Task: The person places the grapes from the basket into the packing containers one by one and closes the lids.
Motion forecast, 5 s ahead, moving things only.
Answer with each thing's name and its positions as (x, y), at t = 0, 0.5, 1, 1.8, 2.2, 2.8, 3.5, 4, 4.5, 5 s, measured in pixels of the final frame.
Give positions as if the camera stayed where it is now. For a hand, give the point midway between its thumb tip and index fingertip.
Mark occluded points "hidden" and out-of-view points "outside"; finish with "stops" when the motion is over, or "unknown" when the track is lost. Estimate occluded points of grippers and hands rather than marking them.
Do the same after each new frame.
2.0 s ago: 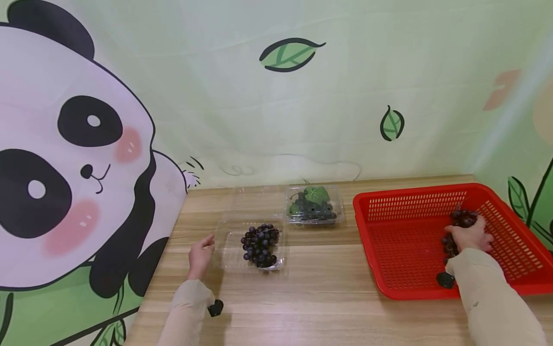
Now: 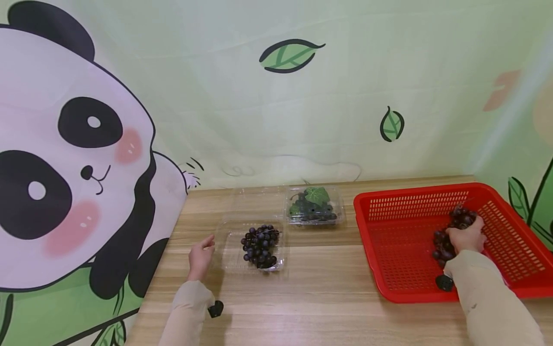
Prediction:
bunch of red grapes: (452, 234) (451, 233) (450, 233) (447, 229) (445, 227) (444, 224) (444, 224) (446, 222) (447, 219) (447, 214)
right hand: (445, 220) (448, 218) (447, 218) (443, 214) (440, 210) (439, 210) (439, 209) (441, 206) (441, 203) (442, 199)

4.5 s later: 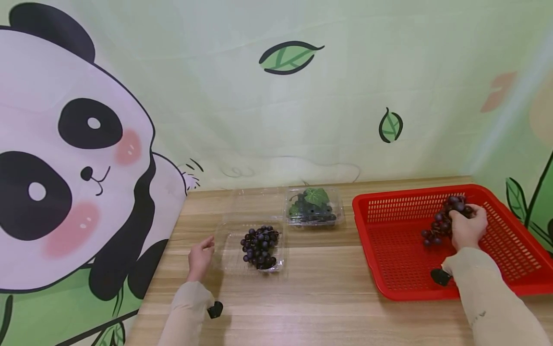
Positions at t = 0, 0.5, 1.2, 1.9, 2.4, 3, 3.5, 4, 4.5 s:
bunch of red grapes: (445, 219) (445, 214) (444, 208) (437, 198) (427, 193) (416, 190) (404, 188) (392, 188) (379, 192)
right hand: (440, 204) (440, 200) (438, 194) (432, 186) (421, 180) (411, 177) (400, 175) (387, 175) (374, 179)

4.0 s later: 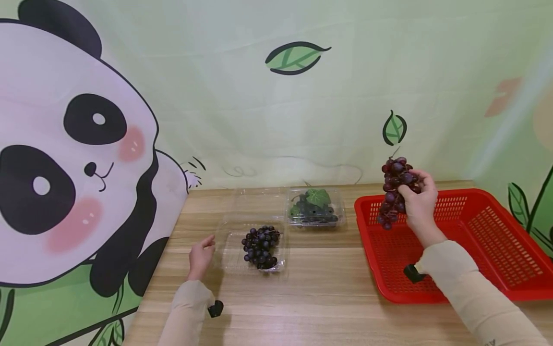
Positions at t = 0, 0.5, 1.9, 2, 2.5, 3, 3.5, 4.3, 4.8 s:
bunch of red grapes: (395, 190) (382, 194) (341, 200) (337, 201) (320, 206) (305, 218) (296, 225) (292, 234) (284, 238)
right hand: (391, 177) (377, 181) (337, 185) (333, 185) (317, 191) (301, 203) (293, 209) (290, 216) (283, 219)

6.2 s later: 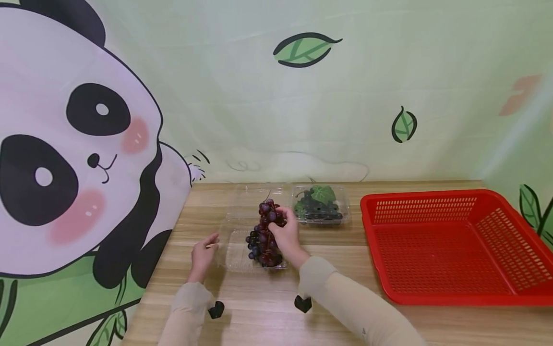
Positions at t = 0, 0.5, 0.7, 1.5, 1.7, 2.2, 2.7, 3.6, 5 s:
bunch of red grapes: (270, 232) (265, 232) (261, 234) (257, 237) (255, 237) (257, 233) (255, 236) (249, 244) (246, 246)
right hand: (270, 214) (265, 216) (262, 217) (257, 219) (256, 217) (257, 213) (256, 218) (252, 225) (248, 229)

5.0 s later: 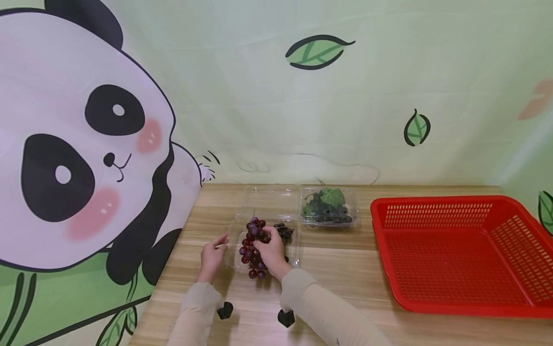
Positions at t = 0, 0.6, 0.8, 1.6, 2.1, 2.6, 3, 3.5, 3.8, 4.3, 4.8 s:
right hand: (256, 230) (252, 231) (252, 232) (249, 236) (250, 236) (247, 241) (244, 251) (248, 253) (250, 255) (252, 255) (262, 238)

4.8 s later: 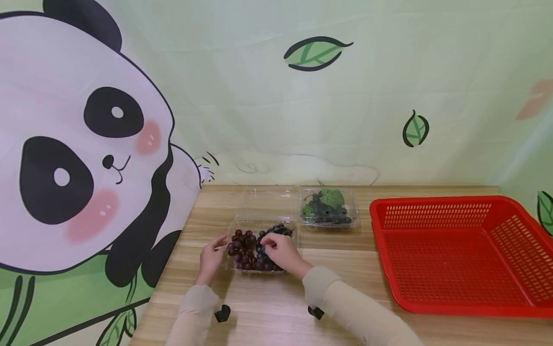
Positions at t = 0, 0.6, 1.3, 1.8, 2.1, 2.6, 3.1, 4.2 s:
left hand: (228, 235) (227, 221) (235, 215) stops
right hand: (262, 239) (274, 225) (281, 224) (283, 223) (284, 221) (285, 220) (288, 216) (285, 215)

